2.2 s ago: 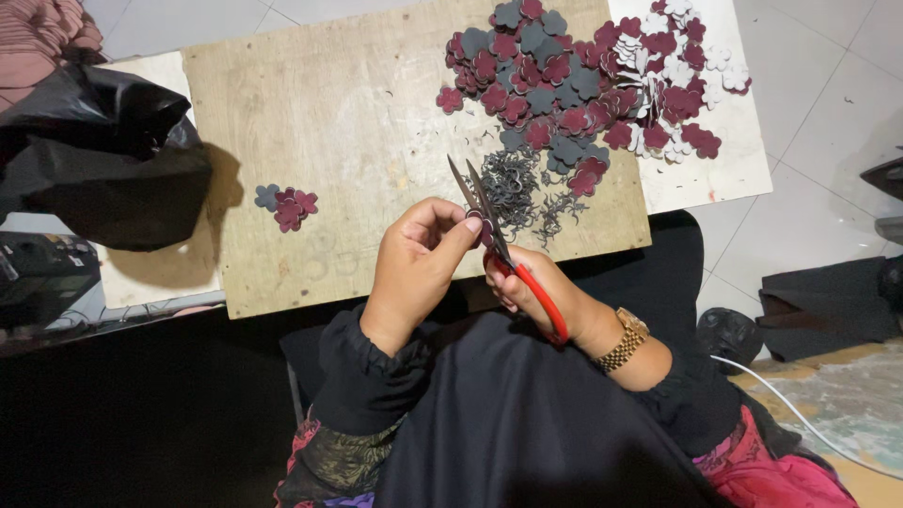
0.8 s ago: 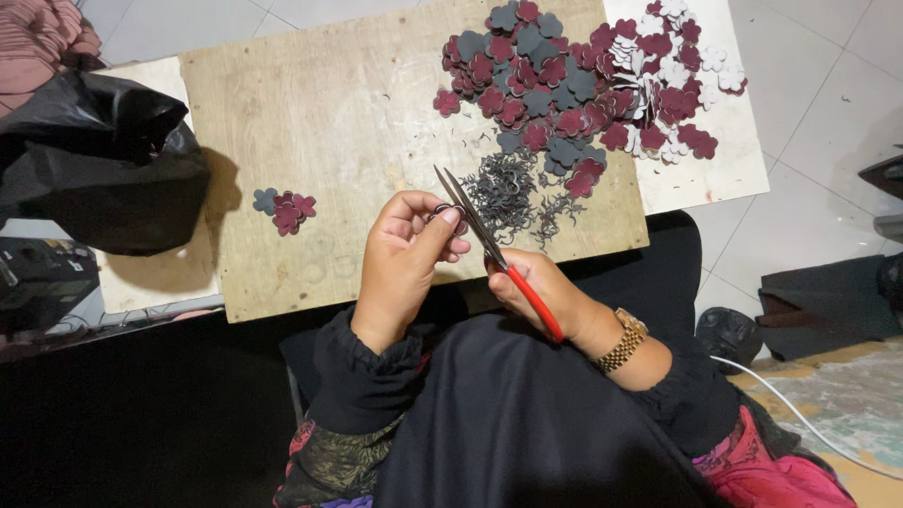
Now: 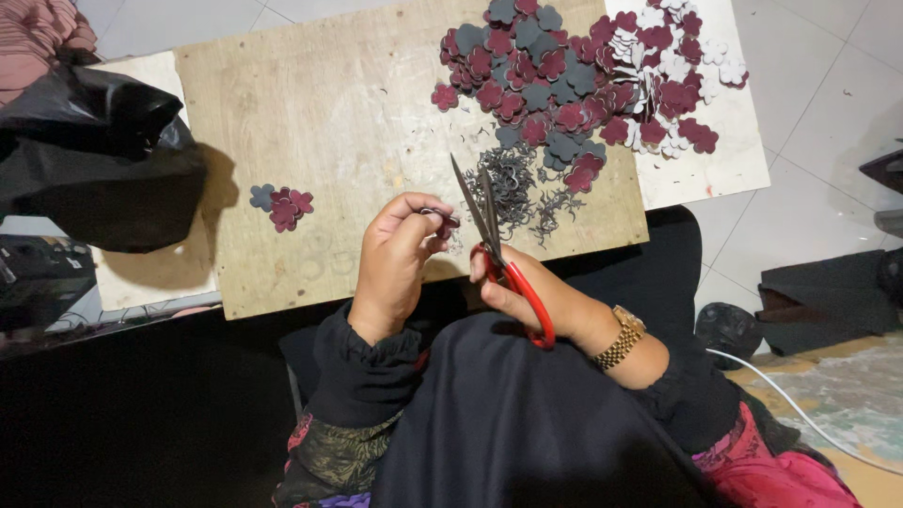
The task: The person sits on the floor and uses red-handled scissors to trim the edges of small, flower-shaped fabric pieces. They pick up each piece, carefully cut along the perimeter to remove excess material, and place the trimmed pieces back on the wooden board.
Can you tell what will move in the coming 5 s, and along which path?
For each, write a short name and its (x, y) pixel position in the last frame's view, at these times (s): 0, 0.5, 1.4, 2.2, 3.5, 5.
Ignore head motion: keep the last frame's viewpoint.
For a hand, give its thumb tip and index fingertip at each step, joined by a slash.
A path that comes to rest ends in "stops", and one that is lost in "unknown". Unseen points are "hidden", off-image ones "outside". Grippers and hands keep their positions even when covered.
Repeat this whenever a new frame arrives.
left hand: (432, 215)/(444, 206) (447, 218)/(436, 183) (453, 216)/(446, 190) (449, 212)/(438, 181) (451, 224)/(422, 197) (437, 224)/(440, 223)
right hand: (483, 293)/(477, 278) (473, 297)/(469, 279) (474, 296)/(472, 278) (490, 280)/(469, 286) (494, 291)/(485, 288) (490, 288)/(493, 294)

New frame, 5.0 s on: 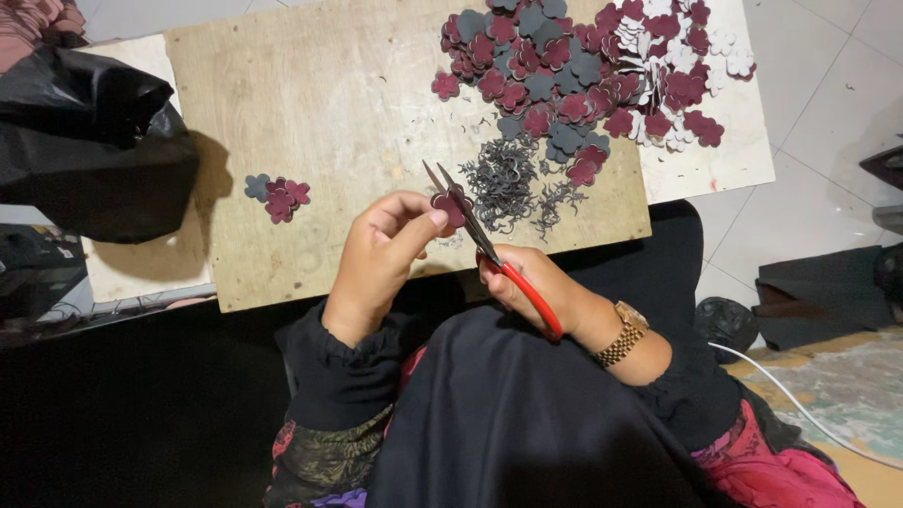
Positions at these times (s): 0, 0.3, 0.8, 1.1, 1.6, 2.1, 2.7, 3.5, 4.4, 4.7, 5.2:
maroon fabric flower: (449, 209) (450, 214) (458, 221) (457, 221) (465, 223) (474, 228) (478, 238) (475, 234) (457, 230) (458, 233) (465, 236)
left hand: (437, 217)/(440, 215) (447, 220)/(452, 227) (456, 231)/(457, 234) (457, 229)/(458, 233) (463, 230)/(458, 225) (472, 230)/(465, 222) (472, 236)/(466, 240) (467, 229)/(462, 233) (451, 225)/(450, 221) (453, 223)/(452, 221) (458, 227)/(458, 227)
right hand: (491, 283)/(493, 289) (497, 295)/(492, 291) (495, 305)/(481, 291) (495, 302)/(485, 289) (504, 299)/(464, 272) (510, 297)/(468, 276) (500, 295)/(475, 286) (502, 286)/(482, 280) (496, 290)/(494, 288) (494, 288)/(492, 287) (499, 294)/(487, 286)

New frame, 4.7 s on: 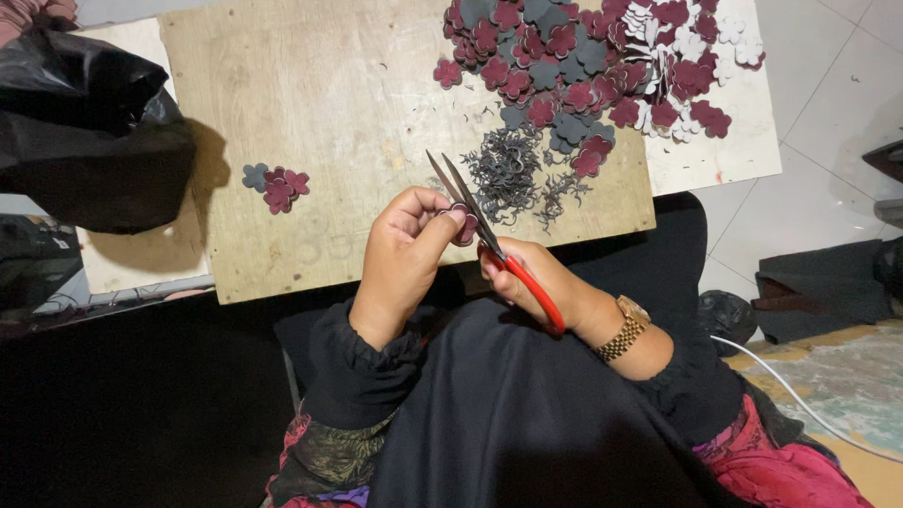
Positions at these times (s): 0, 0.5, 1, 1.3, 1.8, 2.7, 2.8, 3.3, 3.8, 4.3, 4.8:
maroon fabric flower: (461, 224) (468, 227) (458, 224) (450, 220) (440, 211) (451, 205) (455, 210) (457, 209) (451, 212) (443, 217) (447, 219)
left hand: (456, 214)/(455, 212) (461, 218)/(460, 218) (453, 214)/(455, 215) (450, 214)/(450, 214) (444, 209)/(443, 211) (449, 208)/(447, 202) (455, 212)/(452, 204) (459, 216)/(450, 202) (452, 217)/(433, 200) (445, 220)/(429, 208) (443, 219)/(420, 201)
right hand: (497, 281)/(495, 279) (503, 286)/(490, 279) (500, 283)/(499, 283) (496, 282)/(499, 282) (487, 276)/(498, 283) (489, 284)/(480, 272) (487, 281)/(477, 271) (492, 285)/(484, 275) (496, 286)/(490, 279) (488, 284)/(495, 286) (508, 288)/(489, 296)

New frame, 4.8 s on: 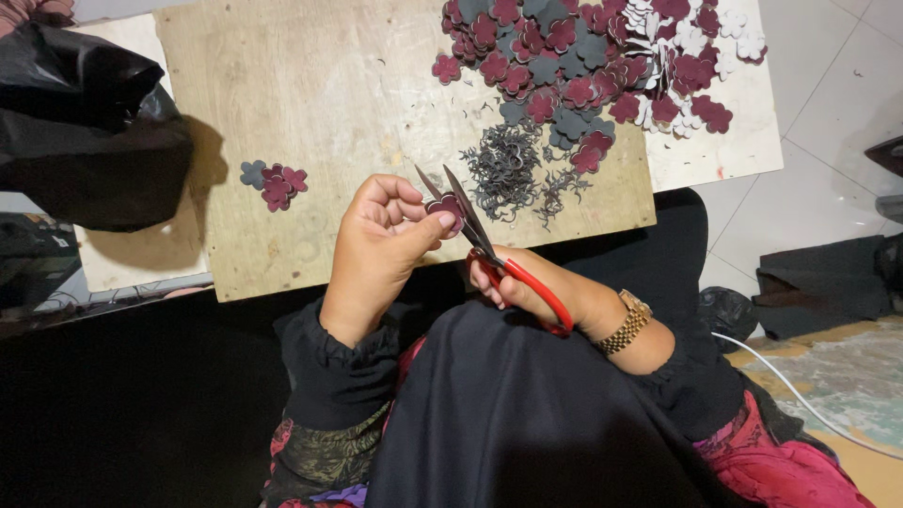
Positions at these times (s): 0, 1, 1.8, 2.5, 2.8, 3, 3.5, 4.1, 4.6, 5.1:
maroon fabric flower: (446, 216) (457, 217) (476, 227) (466, 223) (465, 222) (464, 220) (457, 221) (460, 221) (447, 216) (434, 210)
left hand: (442, 216)/(418, 198) (447, 217)/(444, 213) (468, 230)/(464, 226) (461, 220)/(457, 219) (461, 221)/(455, 220) (457, 221)/(453, 218) (448, 213)/(448, 214) (452, 216)/(450, 216) (442, 210)/(442, 204) (437, 205)/(434, 201)
right hand: (507, 285)/(488, 293) (497, 289)/(480, 279) (508, 281)/(475, 273) (501, 280)/(488, 274) (499, 279)/(494, 276) (498, 278)/(498, 279) (498, 279)/(493, 279) (494, 272)/(489, 275) (487, 271)/(493, 276) (484, 271)/(493, 279)

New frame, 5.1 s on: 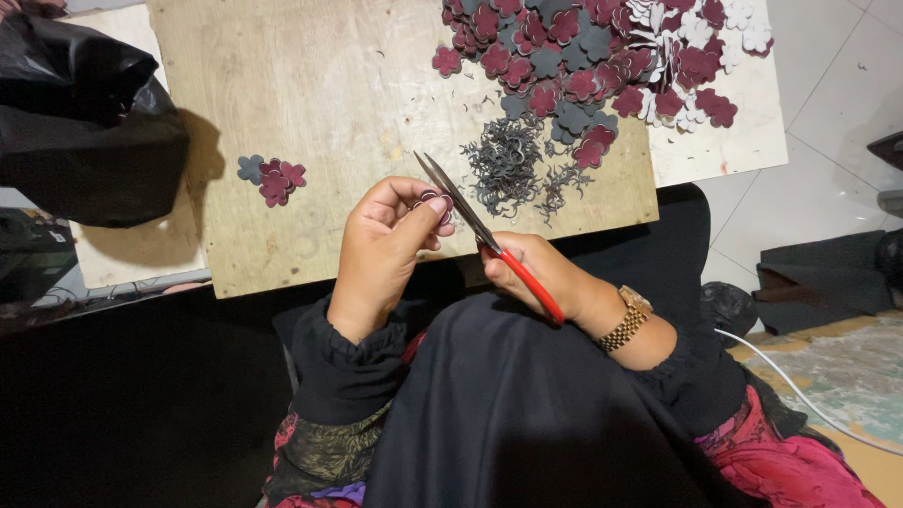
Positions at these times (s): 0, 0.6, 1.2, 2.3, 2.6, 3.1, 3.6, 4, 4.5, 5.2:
red-handled scissors: (490, 241) (487, 243) (494, 237) (488, 243) (487, 244) (507, 222) (501, 225) (502, 226) (495, 230) (490, 241)
left hand: (437, 201)/(434, 197) (431, 204)/(421, 184) (422, 197)/(409, 177) (440, 205)/(424, 186) (438, 206)/(421, 186) (431, 201)/(424, 173) (402, 200)/(426, 180) (392, 200)/(425, 168) (438, 208)/(441, 197) (448, 210)/(423, 185)
right hand: (485, 267)/(494, 275) (481, 270)/(491, 279) (500, 267)/(494, 272) (492, 279)/(493, 273) (488, 279)/(495, 275) (515, 247)/(494, 258) (511, 249)/(491, 262) (511, 250)/(491, 263) (504, 256)/(487, 267) (489, 280)/(483, 264)

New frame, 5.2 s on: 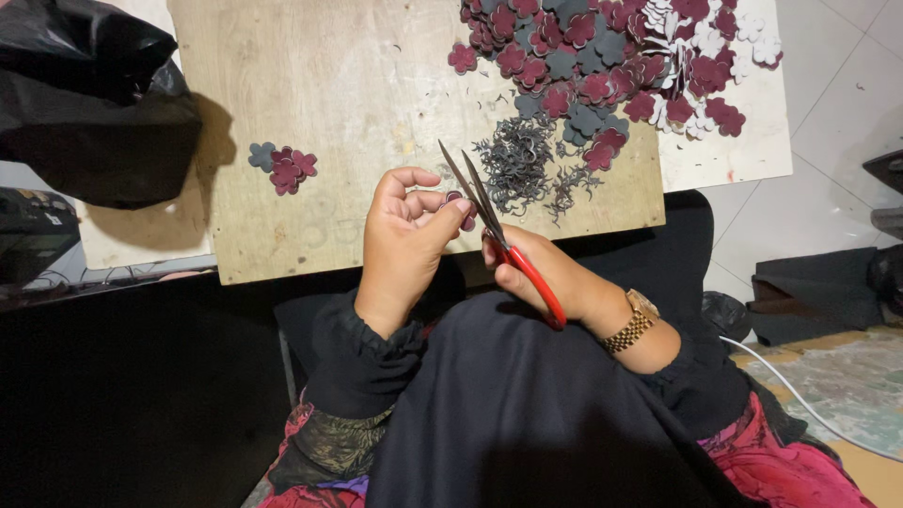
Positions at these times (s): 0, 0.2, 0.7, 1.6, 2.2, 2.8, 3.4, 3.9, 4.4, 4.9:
red-handled scissors: (499, 237) (501, 238) (500, 234) (563, 176) (582, 162) (584, 166) (623, 160) (644, 162) (654, 164) (652, 162)
maroon fabric flower: (461, 210) (462, 208) (463, 206) (420, 183) (321, 167) (303, 149) stops
pile of dark fabric trimmings: (518, 159) (518, 159) (518, 159) (518, 159) (518, 159) (518, 159) (525, 157) (528, 161) (551, 167) (560, 157)
left hand: (460, 204)/(436, 179) (461, 202)/(436, 179) (463, 202)/(435, 180) (339, 176)/(404, 164) (328, 159)/(327, 159) (349, 152)/(251, 134) (542, 208)/(522, 132) (544, 202)/(514, 136) (564, 184)/(550, 164) (576, 177)/(546, 120)
right hand: (498, 275)/(491, 261) (498, 273)/(490, 261) (497, 264)/(496, 263) (571, 191)/(544, 211) (591, 167)/(554, 196) (602, 173)/(560, 199) (644, 162)/(591, 190) (676, 167)/(610, 197) (678, 164)/(618, 194) (669, 159)/(616, 190)

